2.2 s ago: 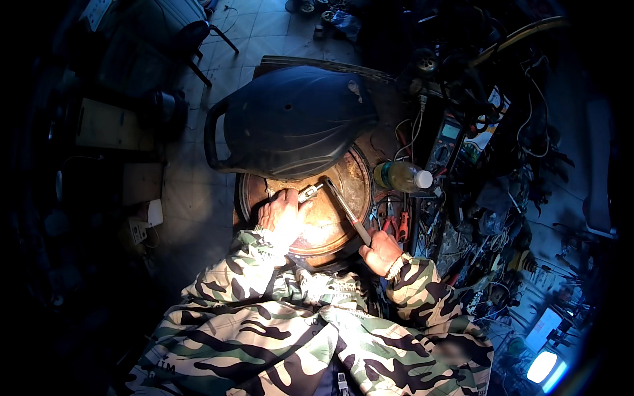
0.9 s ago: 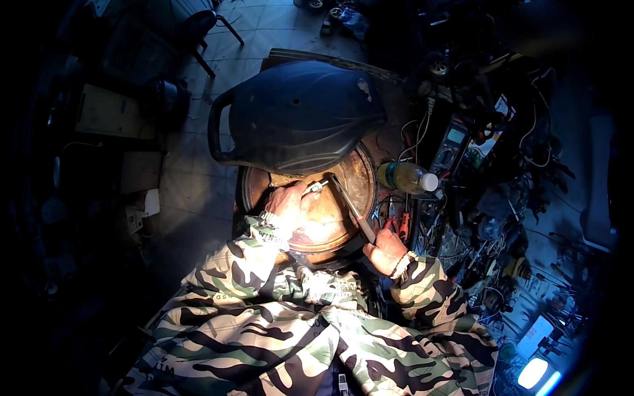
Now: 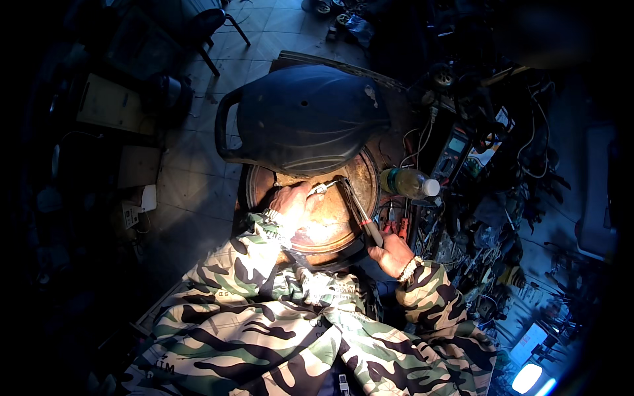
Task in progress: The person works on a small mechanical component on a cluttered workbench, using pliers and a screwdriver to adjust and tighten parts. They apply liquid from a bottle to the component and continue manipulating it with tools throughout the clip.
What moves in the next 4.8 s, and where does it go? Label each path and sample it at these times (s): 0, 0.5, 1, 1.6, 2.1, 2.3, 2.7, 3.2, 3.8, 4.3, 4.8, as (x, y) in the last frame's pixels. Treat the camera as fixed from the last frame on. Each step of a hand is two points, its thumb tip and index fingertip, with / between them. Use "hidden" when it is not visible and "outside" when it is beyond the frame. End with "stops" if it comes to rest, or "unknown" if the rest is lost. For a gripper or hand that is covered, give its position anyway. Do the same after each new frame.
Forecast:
long metal wrench with grey and red handle: (364, 213) (362, 217) (361, 216) (363, 216) (362, 216) (361, 217) (361, 216) (364, 215) (357, 213) (349, 210) (347, 208)
left hand: (319, 197)/(311, 192) (320, 196)/(309, 193) (321, 196)/(309, 194) (320, 198)/(311, 195) (321, 198)/(312, 193) (321, 197)/(311, 193) (322, 198)/(313, 195) (323, 200)/(312, 195) (302, 205)/(296, 190) (320, 192)/(314, 181) (305, 191)/(296, 190)
right hand: (369, 250)/(373, 245) (364, 254)/(360, 246) (364, 253)/(363, 241) (365, 254)/(365, 241) (366, 253)/(365, 239) (366, 252)/(365, 239) (368, 252)/(368, 242) (371, 252)/(373, 244) (367, 248)/(370, 240) (359, 244)/(364, 240) (357, 242)/(363, 239)

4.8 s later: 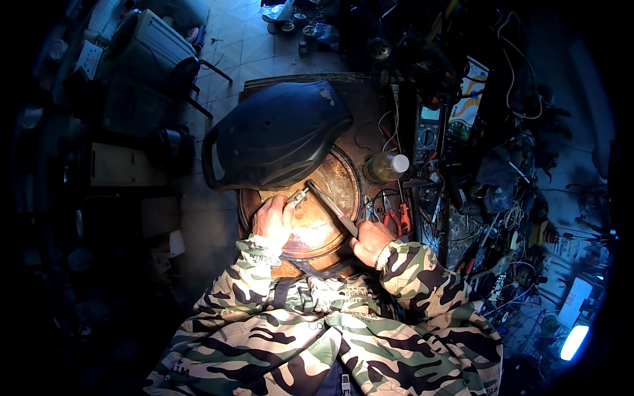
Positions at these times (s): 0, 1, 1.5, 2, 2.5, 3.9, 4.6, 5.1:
red-handled needle-nose pliers: (389, 214) (389, 214) (389, 214) hidden hidden (278, 207) (291, 230) (295, 245)
left hand: (290, 204)/(283, 204) (297, 220)/(290, 213) (344, 296)/(344, 293) (301, 333)/(307, 328) (293, 332)/(300, 326) (276, 210)/(269, 214) (294, 245)/(291, 239) (296, 262)/(300, 256)

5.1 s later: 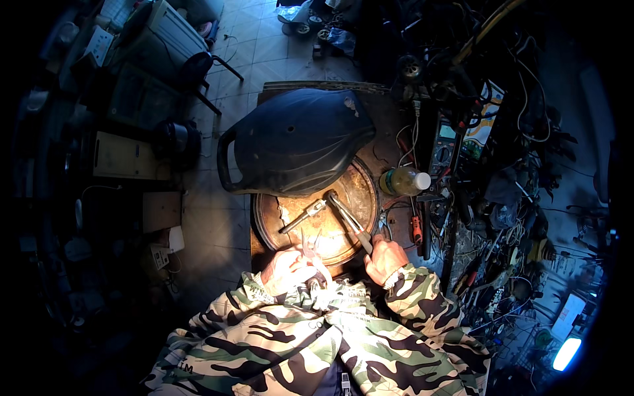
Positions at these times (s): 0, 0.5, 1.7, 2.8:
red-handled needle-nose pliers: (310, 254) (319, 253) hidden (348, 230)
left hand: (311, 271)/(314, 266) (321, 276)/(312, 265) (300, 218)/(296, 208) (352, 229)/(339, 235)

